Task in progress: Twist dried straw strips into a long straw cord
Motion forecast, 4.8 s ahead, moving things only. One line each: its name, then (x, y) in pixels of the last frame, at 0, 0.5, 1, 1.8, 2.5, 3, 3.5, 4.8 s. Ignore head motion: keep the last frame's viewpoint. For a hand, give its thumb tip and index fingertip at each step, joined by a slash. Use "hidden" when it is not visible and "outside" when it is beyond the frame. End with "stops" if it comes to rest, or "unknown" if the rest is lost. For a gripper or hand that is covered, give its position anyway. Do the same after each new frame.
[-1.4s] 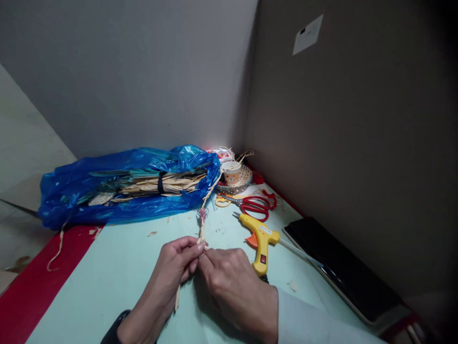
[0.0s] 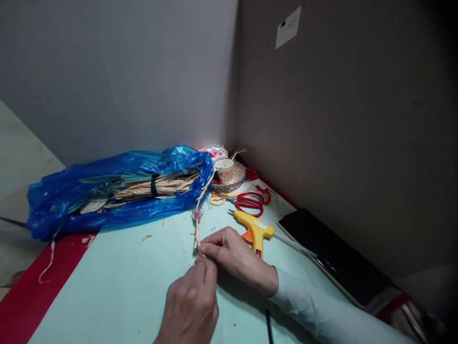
left hand: (222, 278)/(235, 277) (225, 243)/(225, 250) (228, 247)/(219, 262) (226, 248)/(223, 261) (225, 250)/(226, 267) (232, 282)/(239, 286) (231, 250)/(230, 256) (222, 252)/(217, 268)
right hand: (224, 247)/(232, 265) (223, 244)/(219, 262) (231, 250)/(236, 266) (219, 270)/(219, 282) (222, 249)/(231, 268) (227, 253)/(236, 271) (227, 251)/(228, 274) (225, 288)/(217, 279)

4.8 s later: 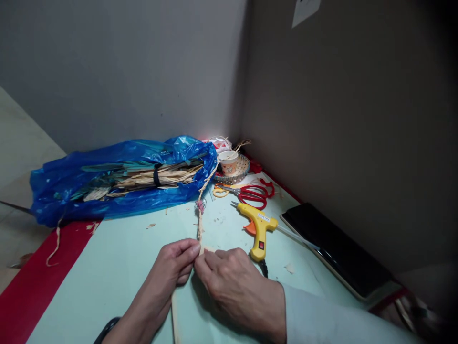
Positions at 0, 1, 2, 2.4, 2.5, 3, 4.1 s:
left hand: (227, 241)/(222, 256) (217, 256)/(220, 271) (237, 246)/(232, 260) (225, 249)/(220, 263) (224, 249)/(219, 263) (225, 249)/(218, 262) (226, 254)/(222, 262)
right hand: (229, 276)/(222, 266) (229, 248)/(233, 262) (229, 247)/(226, 264) (236, 250)/(242, 264) (234, 252)/(241, 265) (234, 277)/(228, 278) (224, 264)/(228, 265)

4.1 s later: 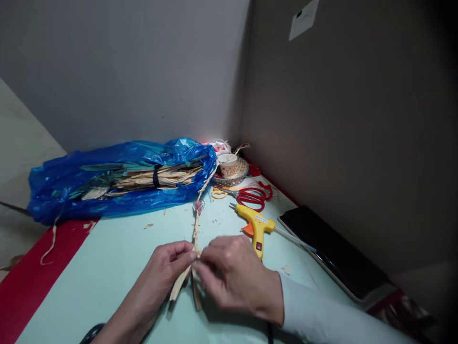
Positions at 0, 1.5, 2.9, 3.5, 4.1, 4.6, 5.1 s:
left hand: (224, 253)/(219, 261) (226, 276)/(234, 275) (224, 253)/(217, 263) (223, 251)/(219, 259) (220, 254)/(217, 271) (229, 274)/(235, 284) (230, 248)/(224, 259)
right hand: (221, 262)/(225, 264) (227, 250)/(227, 263) (232, 255)/(239, 269) (225, 244)/(231, 254) (225, 254)/(227, 264) (222, 254)/(225, 264) (224, 254)/(223, 264)

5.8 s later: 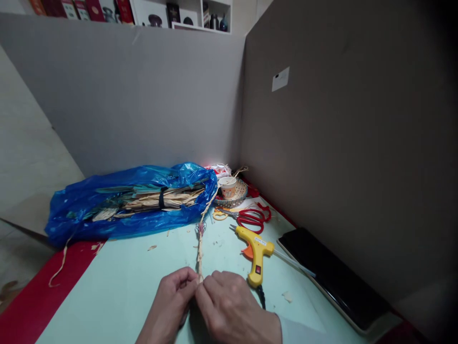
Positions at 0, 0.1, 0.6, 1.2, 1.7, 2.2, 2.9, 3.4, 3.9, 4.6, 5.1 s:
twisted straw cord: (200, 251) (198, 253) (203, 245) (208, 245) (208, 245) (209, 244) (202, 250) (199, 250) (204, 253) stops
left hand: (227, 274)/(217, 289) (225, 271)/(215, 289) (225, 270)/(222, 282) (227, 274)/(217, 299) (226, 276)/(220, 299) (229, 274)/(223, 296) (223, 280)/(220, 300) (216, 271)/(213, 293) unknown
right hand: (224, 294)/(222, 302) (221, 302)/(220, 310) (225, 261)/(222, 271) (226, 271)/(221, 279) (224, 270)/(219, 275) (223, 269)/(222, 272) (227, 277)/(231, 288) (222, 274)/(227, 277) (225, 274)/(230, 275) (230, 282)/(234, 295) (224, 304)/(224, 312)

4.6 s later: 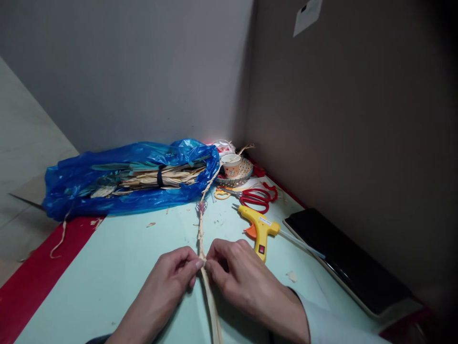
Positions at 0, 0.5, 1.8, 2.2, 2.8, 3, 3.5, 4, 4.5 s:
right hand: (229, 259)/(234, 272) (223, 280)/(223, 287) (227, 266)/(227, 268) (223, 262)/(225, 263) (222, 265)/(225, 267) (224, 263)/(227, 269) (232, 266)/(232, 273) (224, 276)/(222, 282) (222, 249)/(223, 239)

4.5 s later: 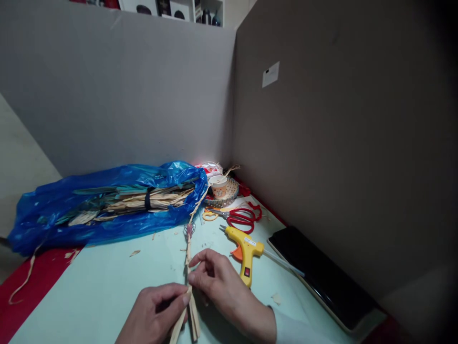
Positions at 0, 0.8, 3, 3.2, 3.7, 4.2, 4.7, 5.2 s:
twisted straw cord: (188, 252) (182, 267) (222, 172) (216, 170) (208, 191) (199, 215) (190, 240) (187, 225)
pink binder clip: (190, 229) (190, 229) (190, 229) (190, 229) (190, 229) (190, 229) (194, 221) (198, 207)
right hand: (209, 277)/(211, 266) (205, 254)/(208, 254) (243, 127)/(238, 124) (238, 120)/(232, 117) unknown

